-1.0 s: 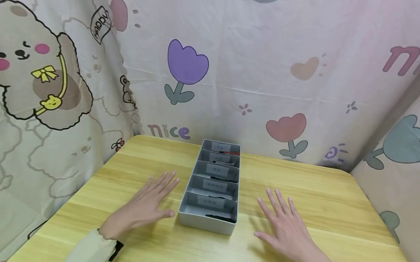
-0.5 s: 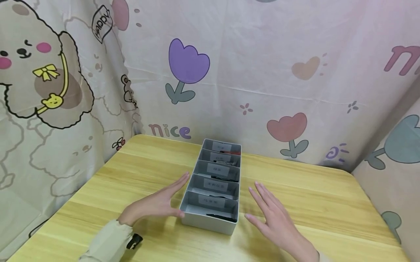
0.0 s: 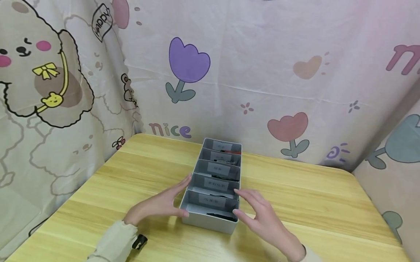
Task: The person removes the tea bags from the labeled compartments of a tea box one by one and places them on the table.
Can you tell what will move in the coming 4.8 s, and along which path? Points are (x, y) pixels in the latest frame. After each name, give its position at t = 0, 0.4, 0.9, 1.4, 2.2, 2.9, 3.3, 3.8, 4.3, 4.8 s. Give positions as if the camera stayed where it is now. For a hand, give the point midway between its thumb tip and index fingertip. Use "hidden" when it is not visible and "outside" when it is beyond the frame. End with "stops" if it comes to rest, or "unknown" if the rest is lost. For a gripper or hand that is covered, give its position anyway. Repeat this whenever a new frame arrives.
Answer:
black tea bag with yellow label: (221, 216) (221, 216) (221, 216) (220, 215) (220, 215) (224, 197) (235, 182) (248, 177) (253, 177) (254, 180)
right hand: (230, 204) (221, 212) (218, 219) (219, 223) (220, 222) (228, 189) (239, 171) (250, 165) (255, 166) (254, 170)

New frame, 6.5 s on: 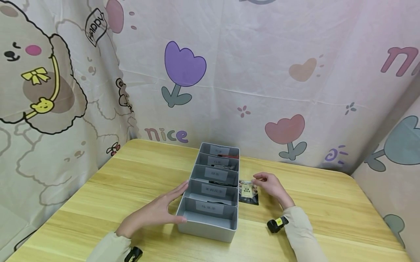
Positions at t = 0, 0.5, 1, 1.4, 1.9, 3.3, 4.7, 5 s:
black tea bag with teal label: (217, 202) (217, 202) (217, 202) (217, 202) (217, 202) (219, 203) (219, 199) (222, 194)
right hand: (250, 181) (250, 178) (245, 178) (238, 184) (226, 198) (225, 208) (223, 198) (226, 191)

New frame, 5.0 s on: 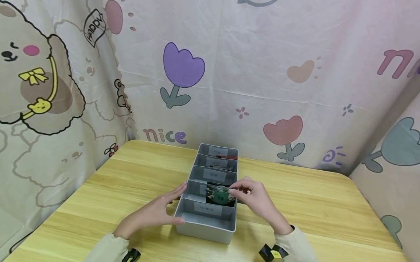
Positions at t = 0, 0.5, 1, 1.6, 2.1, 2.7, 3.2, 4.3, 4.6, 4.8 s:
black tea bag with teal label: (220, 195) (228, 190) (238, 188) (247, 184) (253, 181) (261, 183) (268, 187) (272, 195) stops
right hand: (225, 192) (235, 185) (245, 179) (255, 176) (260, 174) (267, 174) (271, 177) (274, 187) stops

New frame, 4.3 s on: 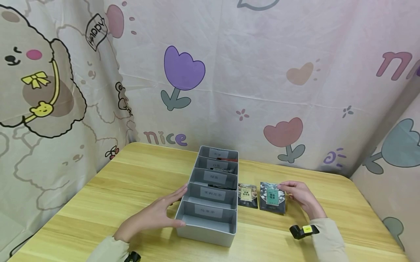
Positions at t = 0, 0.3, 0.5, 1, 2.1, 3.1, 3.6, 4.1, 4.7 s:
right hand: (274, 189) (274, 191) (274, 190) (274, 191) (277, 192) (269, 179) (246, 182) (233, 190) (228, 190)

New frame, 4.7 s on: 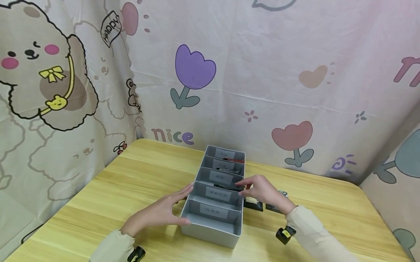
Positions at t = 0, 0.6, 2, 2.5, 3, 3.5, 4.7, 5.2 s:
black tea bag with green label: (228, 188) (228, 187) (231, 181) (240, 178) (245, 183) (254, 188) (283, 190) (294, 186)
right hand: (234, 191) (234, 192) (241, 180) (245, 170) (251, 172) (262, 178) (291, 181) (303, 178)

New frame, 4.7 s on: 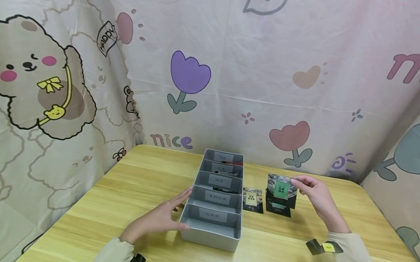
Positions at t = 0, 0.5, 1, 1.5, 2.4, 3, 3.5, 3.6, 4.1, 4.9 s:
black tea bag with green label: (282, 191) (293, 186) (300, 192) (304, 196) (307, 206) (306, 208) (305, 210) stops
right hand: (289, 181) (301, 178) (305, 181) (308, 186) (311, 197) (310, 200) (312, 199) (312, 199) (312, 198) (297, 188)

